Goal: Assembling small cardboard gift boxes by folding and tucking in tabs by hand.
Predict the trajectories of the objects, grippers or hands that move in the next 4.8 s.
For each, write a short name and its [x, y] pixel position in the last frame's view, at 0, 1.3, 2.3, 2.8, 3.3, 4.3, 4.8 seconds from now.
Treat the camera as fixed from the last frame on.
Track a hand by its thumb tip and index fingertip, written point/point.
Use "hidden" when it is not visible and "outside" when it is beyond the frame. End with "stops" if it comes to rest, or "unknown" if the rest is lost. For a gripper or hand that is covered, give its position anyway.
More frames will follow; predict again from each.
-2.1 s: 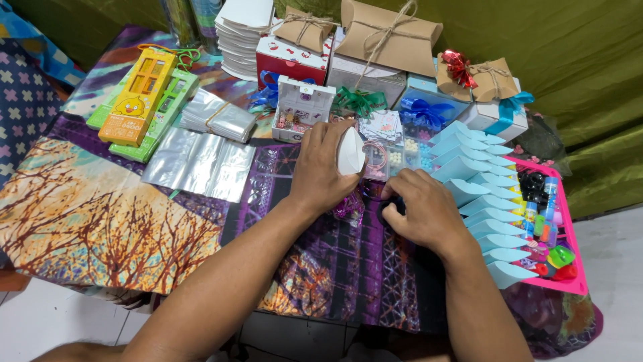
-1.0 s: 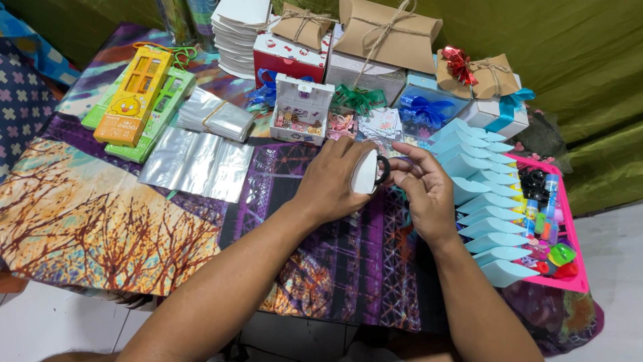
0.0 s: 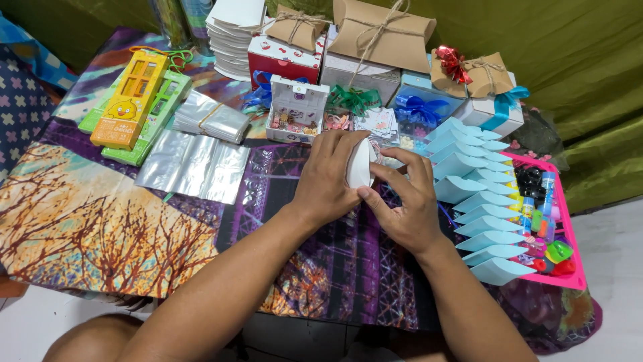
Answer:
white pillow box: [360, 164] [359, 164] [345, 149] [355, 170] [363, 176] [365, 176] [363, 172]
left hand: [377, 185]/[367, 132] [355, 138]/[376, 131] [362, 164]/[359, 125] [374, 190]/[379, 155] [375, 201]/[389, 174] [375, 195]/[389, 179] [377, 194]/[386, 175]
right hand: [358, 186]/[365, 162] [346, 200]/[372, 155] [353, 192]/[376, 145] [356, 194]/[361, 161] [355, 195]/[364, 170] [358, 193]/[367, 175] [352, 198]/[374, 161]

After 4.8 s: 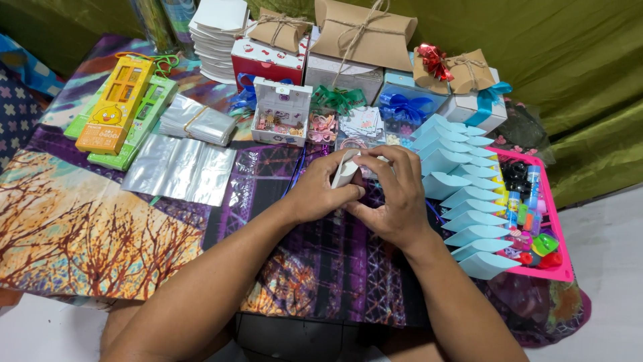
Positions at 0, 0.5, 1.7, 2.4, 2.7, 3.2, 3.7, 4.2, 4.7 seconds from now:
white pillow box: [346, 169] [345, 174] [342, 160] [336, 160] [338, 166] [347, 179] [341, 167] [353, 183] [362, 190]
left hand: [360, 191]/[369, 172] [364, 189]/[371, 169] [373, 171]/[365, 144] [356, 180]/[365, 142] [357, 186]/[369, 151] [357, 196]/[375, 165] [353, 184]/[364, 144] [356, 196]/[371, 143] [352, 204]/[376, 144]
right hand: [335, 196]/[355, 158] [338, 194]/[349, 172] [372, 166]/[374, 143] [331, 193]/[344, 154] [335, 188]/[344, 153] [342, 190]/[347, 163] [356, 188]/[345, 158] [358, 176]/[364, 153] [374, 164]/[373, 164]

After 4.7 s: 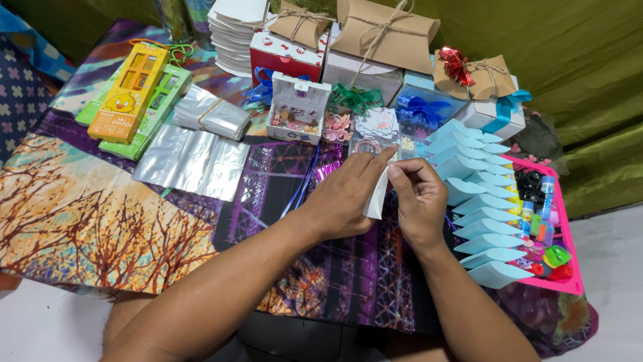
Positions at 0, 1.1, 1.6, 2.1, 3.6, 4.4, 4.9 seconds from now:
white pillow box: [378, 193] [374, 191] [374, 192] [358, 170] [452, 189] [461, 207] [461, 206]
left hand: [366, 206]/[395, 147] [361, 202]/[392, 138] [364, 202]/[393, 141] [373, 177]/[389, 135] [438, 193]/[450, 174] [438, 204]/[451, 183] [398, 174]/[409, 162]
right hand: [392, 167]/[391, 167] [390, 168]/[390, 165] [384, 174]/[388, 164] [377, 175]/[370, 154] [385, 255]/[374, 243] [415, 243]/[391, 236] [411, 239]/[387, 233]

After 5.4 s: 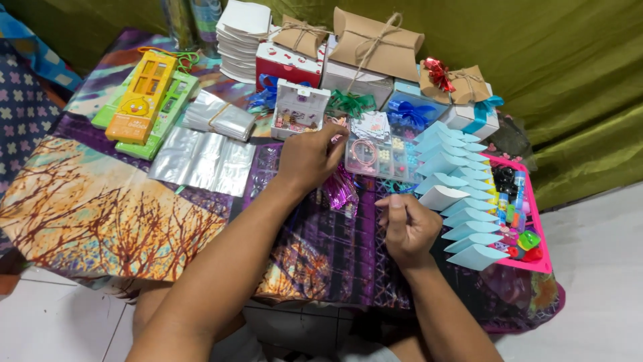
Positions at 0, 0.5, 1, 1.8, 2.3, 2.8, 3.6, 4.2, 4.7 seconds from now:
white pillow box: [245, 17] [245, 17] [254, 17] [301, 37] [364, 158] [371, 154] [370, 171] [376, 168] [363, 159]
left hand: [341, 142]/[345, 135] [315, 120]/[328, 108] [266, 20]/outside [297, 26]/[300, 33] [362, 140]/[365, 147] [365, 145]/[362, 132] [373, 188]/[377, 162] [376, 199]/[388, 127] [389, 181]/[388, 144]
right hand: [398, 196]/[377, 205] [375, 165]/[369, 184] [379, 170]/[387, 194] [380, 169]/[387, 189] [381, 161]/[383, 168] [389, 159]/[385, 151] [394, 161]/[393, 151] [364, 191]/[401, 137] [363, 189]/[393, 145]

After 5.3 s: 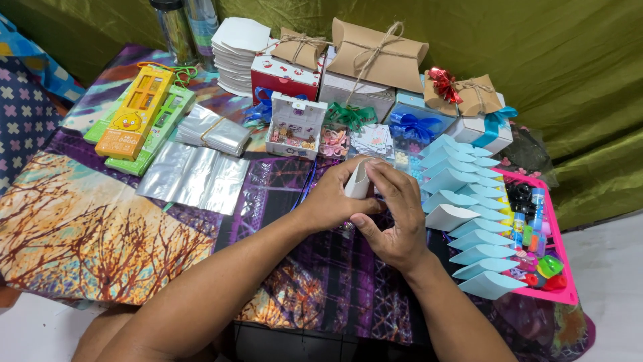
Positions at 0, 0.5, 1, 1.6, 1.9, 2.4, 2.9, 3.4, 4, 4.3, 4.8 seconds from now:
white pillow box: [358, 180] [357, 179] [356, 180] [355, 178] [358, 184] [357, 178] [370, 188] [363, 178] [354, 177] [354, 184] [358, 185]
left hand: [383, 204]/[390, 170] [380, 203]/[387, 162] [376, 198]/[382, 155] [373, 192]/[379, 153] [380, 201]/[384, 156] [376, 197]/[377, 146] [383, 204]/[379, 179] [373, 206]/[381, 173] [373, 202]/[379, 173] [372, 206]/[380, 178] [372, 204]/[379, 171]
right hand: [350, 215]/[368, 166] [349, 212]/[365, 177] [344, 216]/[371, 162] [349, 213]/[361, 187] [352, 204]/[370, 168] [360, 201]/[374, 199] [402, 177]/[388, 182] [378, 196]/[381, 169] [362, 216]/[365, 166] [360, 213]/[362, 167] [378, 213]/[360, 179]

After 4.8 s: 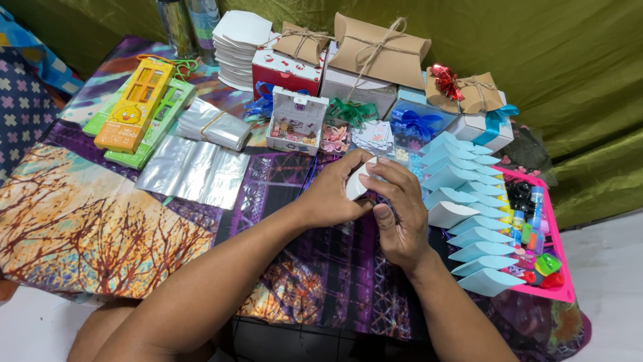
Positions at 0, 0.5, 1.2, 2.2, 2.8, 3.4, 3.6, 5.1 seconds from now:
white pillow box: [360, 180] [367, 192] [372, 195] [367, 196] [349, 170] [345, 166] [378, 205] [341, 275]
left hand: [373, 199]/[380, 167] [368, 203]/[390, 149] [359, 203]/[390, 154] [355, 200]/[386, 153] [354, 184]/[363, 129] [376, 175]/[361, 131] [389, 215]/[396, 170] [304, 146]/[314, 134]
right hand: [379, 208]/[362, 175] [378, 180]/[378, 172] [388, 176]/[379, 182] [379, 177]/[376, 182] [358, 192]/[365, 166] [386, 174]/[360, 180] [404, 162]/[358, 176] [321, 295]/[328, 240]

